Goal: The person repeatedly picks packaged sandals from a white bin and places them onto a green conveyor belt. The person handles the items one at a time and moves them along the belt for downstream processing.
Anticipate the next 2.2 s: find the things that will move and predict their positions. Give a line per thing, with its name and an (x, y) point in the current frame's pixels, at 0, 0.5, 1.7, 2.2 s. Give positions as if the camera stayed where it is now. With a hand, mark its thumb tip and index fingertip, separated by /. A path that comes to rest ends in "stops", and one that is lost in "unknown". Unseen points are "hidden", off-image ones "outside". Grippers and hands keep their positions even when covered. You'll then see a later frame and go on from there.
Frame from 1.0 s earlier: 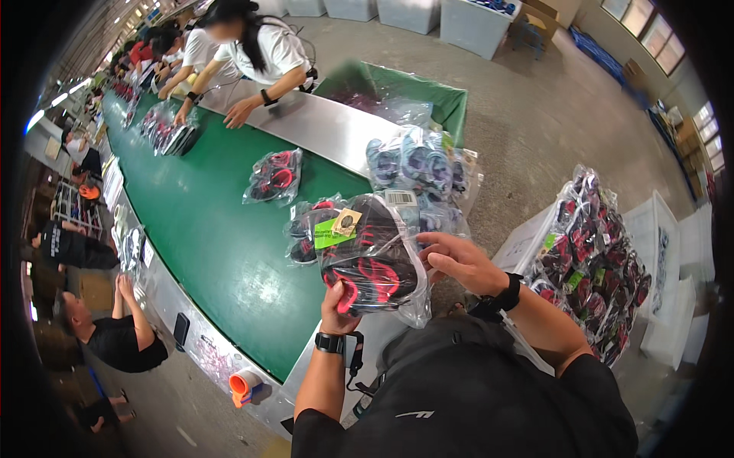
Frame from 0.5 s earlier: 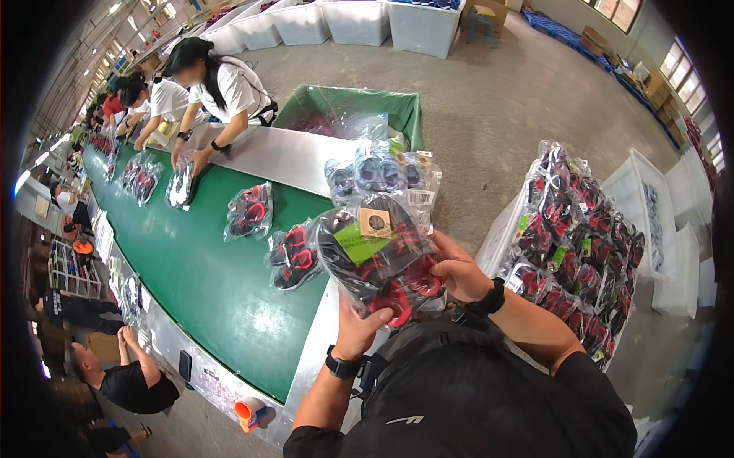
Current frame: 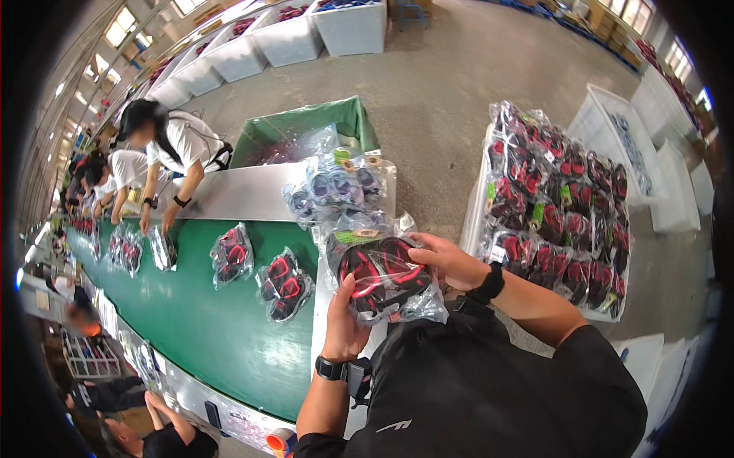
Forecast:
bagged black and red sandals: (384, 275) (468, 251) hidden hidden
left hand: (346, 277)/(370, 267) (390, 280)/(393, 272) (395, 335)/(385, 332) (329, 303)/(326, 309)
right hand: (411, 252)/(405, 240) (494, 242)/(486, 237) (555, 224)/(552, 224) (519, 242)/(516, 240)

